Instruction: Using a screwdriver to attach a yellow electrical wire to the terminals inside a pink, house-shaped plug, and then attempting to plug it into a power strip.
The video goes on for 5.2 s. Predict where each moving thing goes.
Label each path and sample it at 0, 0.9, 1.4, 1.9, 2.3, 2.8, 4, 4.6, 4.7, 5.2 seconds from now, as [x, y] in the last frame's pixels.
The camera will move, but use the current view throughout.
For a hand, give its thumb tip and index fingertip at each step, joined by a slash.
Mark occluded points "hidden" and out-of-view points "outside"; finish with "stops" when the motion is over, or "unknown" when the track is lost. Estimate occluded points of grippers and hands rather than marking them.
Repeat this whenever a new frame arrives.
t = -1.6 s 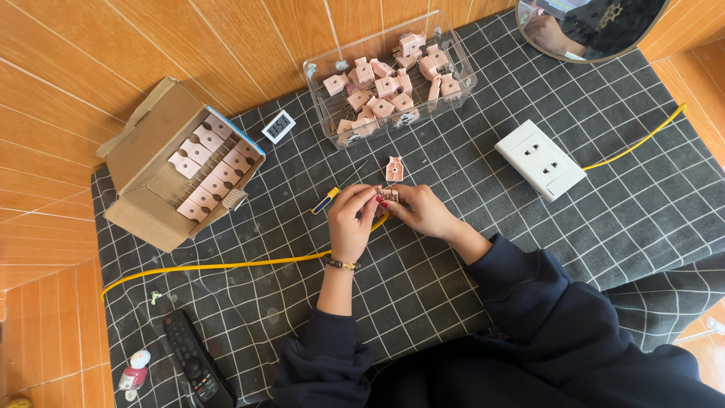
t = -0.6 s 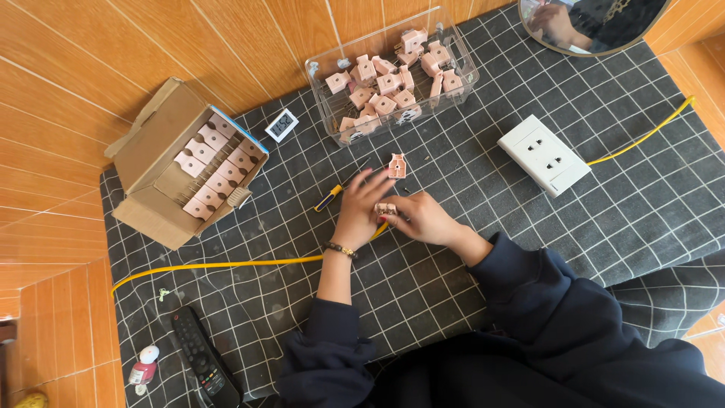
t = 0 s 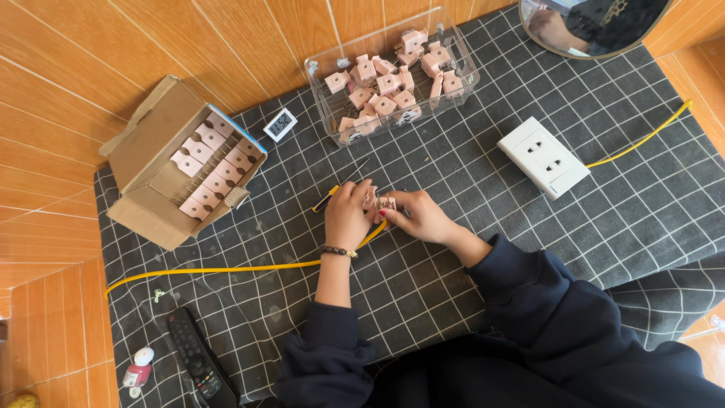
pink plug body with metal prongs: [386, 204] [399, 179] [390, 190] [393, 188] [395, 186] [392, 195] [388, 197] [382, 230] [378, 251] [374, 273]
pink plug cover: [370, 198] [369, 197] [371, 206] [369, 201] [357, 190] [385, 197] [386, 202] [380, 233] [375, 252] [371, 274]
left hand: [372, 208]/[369, 185] [362, 198]/[362, 191] [379, 227]/[379, 199] [377, 217]/[366, 184] [370, 204]/[353, 181] [392, 211]/[387, 189] [382, 202]/[379, 173] [353, 200]/[397, 200] [368, 193]/[392, 190] [403, 211]/[413, 197]
right hand: [378, 210]/[375, 211] [399, 174]/[383, 175] [384, 187]/[376, 194] [386, 186]/[378, 190] [386, 185]/[378, 189] [385, 194]/[384, 200] [373, 210]/[374, 201] [374, 236]/[368, 227] [372, 254]/[364, 244] [377, 272]/[360, 262]

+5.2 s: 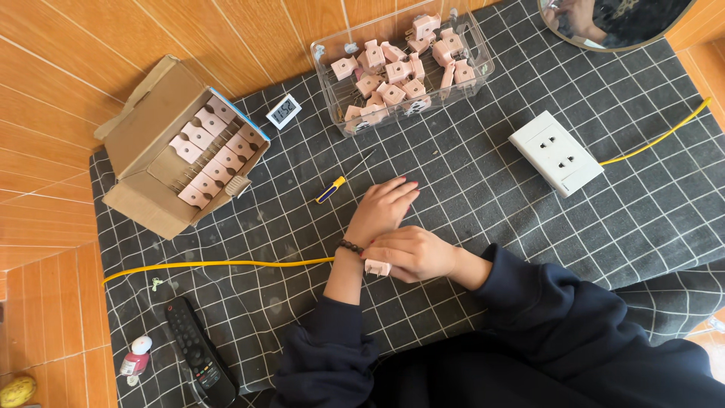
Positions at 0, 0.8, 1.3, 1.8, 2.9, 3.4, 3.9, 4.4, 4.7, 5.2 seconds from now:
pink plug body with metal prongs: [377, 267] [380, 244] [394, 179] [393, 183] [418, 158] stops
pink plug cover: [376, 270] [378, 246] [392, 183] [390, 186] [417, 160] stops
yellow electrical wire: [240, 263] [241, 262] [246, 255] [248, 256] [256, 243] stops
small yellow screwdriver: [338, 184] [338, 184] [338, 184] [338, 184] [351, 183] [364, 194] [363, 192] [368, 192] [371, 190] [374, 184]
left hand: [407, 204]/[418, 190] [391, 192]/[394, 186] [384, 191]/[389, 186] [392, 191]/[377, 172] [354, 184]/[351, 173] [369, 198]/[366, 187] [368, 195]/[365, 185] [373, 194]/[368, 188] [365, 187]/[364, 185] [373, 190]/[379, 185]
right hand: [381, 267]/[363, 256] [379, 248]/[368, 236] [385, 194]/[387, 160] [383, 199]/[378, 164] [406, 166]/[402, 150] [404, 168]/[400, 149] [402, 169]/[400, 148] [404, 171]/[408, 149] [406, 170]/[411, 149] [408, 168]/[413, 147]

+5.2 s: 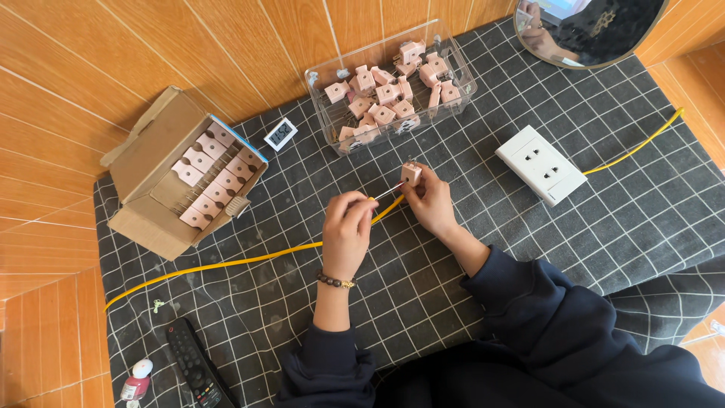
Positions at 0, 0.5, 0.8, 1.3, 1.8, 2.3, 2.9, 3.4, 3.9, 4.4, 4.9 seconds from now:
pink plug body with metal prongs: [412, 173] [411, 172] [411, 174] [411, 175] [410, 174] [410, 174] [409, 174] [409, 173] [408, 173] [405, 180] [407, 205]
pink plug cover: [409, 176] [409, 175] [409, 176] [407, 176] [407, 175] [406, 175] [407, 175] [407, 175] [406, 175] [404, 181] [406, 205]
small yellow screwdriver: [370, 201] [367, 204] [370, 204] [366, 205] [368, 206] [371, 203] [369, 203] [366, 201] [336, 198] [335, 206] [335, 206]
left hand: [370, 207]/[376, 202] [359, 204]/[352, 186] [371, 207]/[371, 193] [358, 204]/[351, 190] [362, 204]/[355, 184] [373, 210]/[385, 197] [370, 207]/[376, 191] [364, 206]/[367, 194] [335, 203]/[335, 192] [421, 234]/[427, 232] [401, 214]/[398, 191]
right hand: [404, 184]/[408, 164] [403, 184]/[407, 163] [403, 185]/[407, 164] [403, 186]/[407, 165] [402, 186]/[407, 166] [402, 186]/[405, 167] [401, 186]/[404, 167] [401, 187]/[405, 165] [396, 184]/[397, 170] [415, 169]/[394, 167] [408, 184]/[398, 202]

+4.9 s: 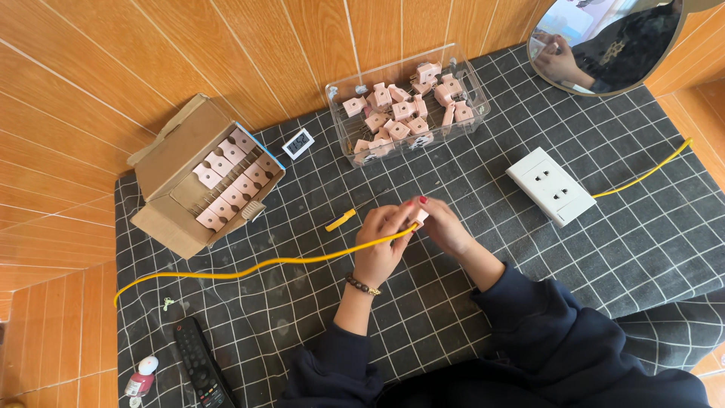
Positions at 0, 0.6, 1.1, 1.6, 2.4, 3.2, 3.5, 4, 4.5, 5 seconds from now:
pink plug body with metal prongs: [419, 218] [406, 215] [404, 217] [403, 216] [407, 206] [407, 213] stops
pink plug cover: [418, 218] [404, 215] [402, 217] [401, 216] [405, 206] [405, 214] stops
yellow electrical wire: [265, 263] [260, 279] [257, 283] [258, 268] [264, 256] [264, 262] stops
white power strip: [551, 186] [551, 186] [496, 194] [423, 215] stops
left hand: [413, 226]/[411, 203] [409, 226]/[407, 209] [409, 225]/[406, 208] [411, 221]/[403, 206] [415, 209]/[407, 198] [414, 240]/[392, 193] [416, 239]/[398, 196] [415, 236]/[398, 194] [414, 234]/[398, 193] [414, 234]/[394, 188]
right hand: [420, 198]/[409, 214] [486, 210]/[515, 181] [495, 223]/[517, 181] [423, 240]/[423, 191] [417, 244]/[421, 192] [419, 241]/[435, 172] [419, 241]/[426, 183] [418, 238]/[426, 183] [418, 238]/[427, 181] [419, 237]/[430, 178]

